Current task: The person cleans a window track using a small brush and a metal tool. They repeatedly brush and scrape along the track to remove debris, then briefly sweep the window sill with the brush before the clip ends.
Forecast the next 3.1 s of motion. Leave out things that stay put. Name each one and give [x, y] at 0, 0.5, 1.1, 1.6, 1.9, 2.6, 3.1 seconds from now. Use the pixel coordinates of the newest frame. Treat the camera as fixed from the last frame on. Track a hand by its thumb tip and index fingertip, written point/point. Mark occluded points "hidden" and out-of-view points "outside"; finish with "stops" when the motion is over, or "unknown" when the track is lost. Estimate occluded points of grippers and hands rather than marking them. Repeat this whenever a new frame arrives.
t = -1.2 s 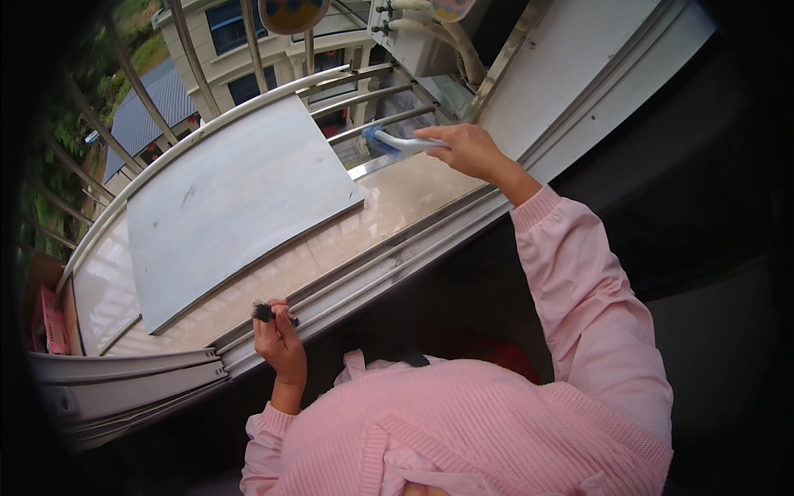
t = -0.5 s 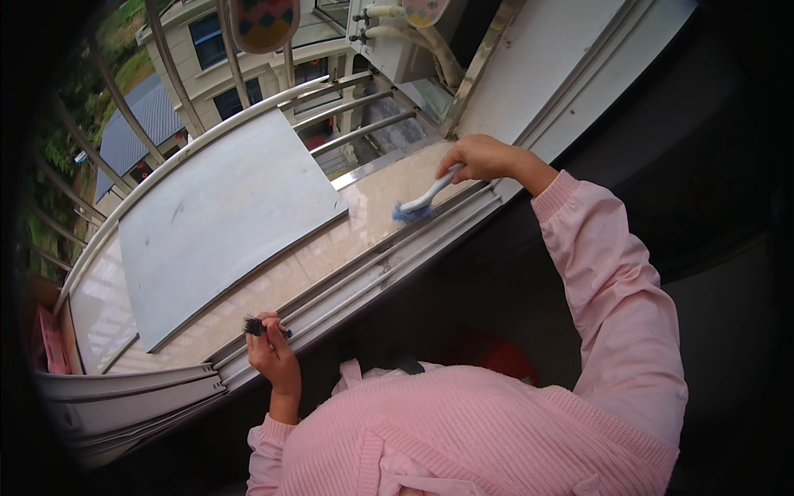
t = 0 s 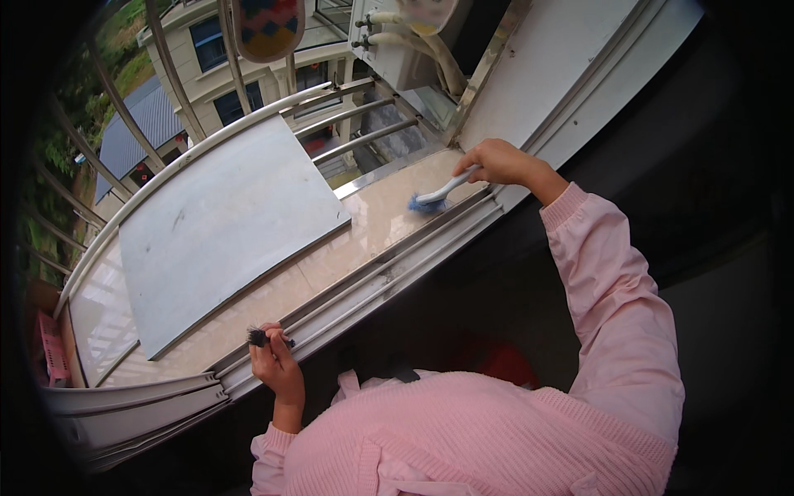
white brush with blue bristles: [440, 192] [477, 173] [470, 186] [309, 215] [248, 250] [215, 257] [199, 262]
small black brush tool: [267, 339] [268, 340] [269, 339] [260, 335] [229, 289] [185, 257] [179, 253]
left hand: [272, 331]/[280, 333] [274, 332]/[281, 336] [275, 332]/[283, 336] [265, 325]/[278, 330] [239, 296]/[244, 307] [192, 268]/[186, 269] [177, 258]/[166, 258]
right hand: [472, 175]/[457, 169] [491, 174]/[491, 174] [480, 181]/[479, 176] [355, 228]/[339, 216] [286, 255]/[264, 249] [282, 276]/[266, 260] [489, 358]/[495, 340]

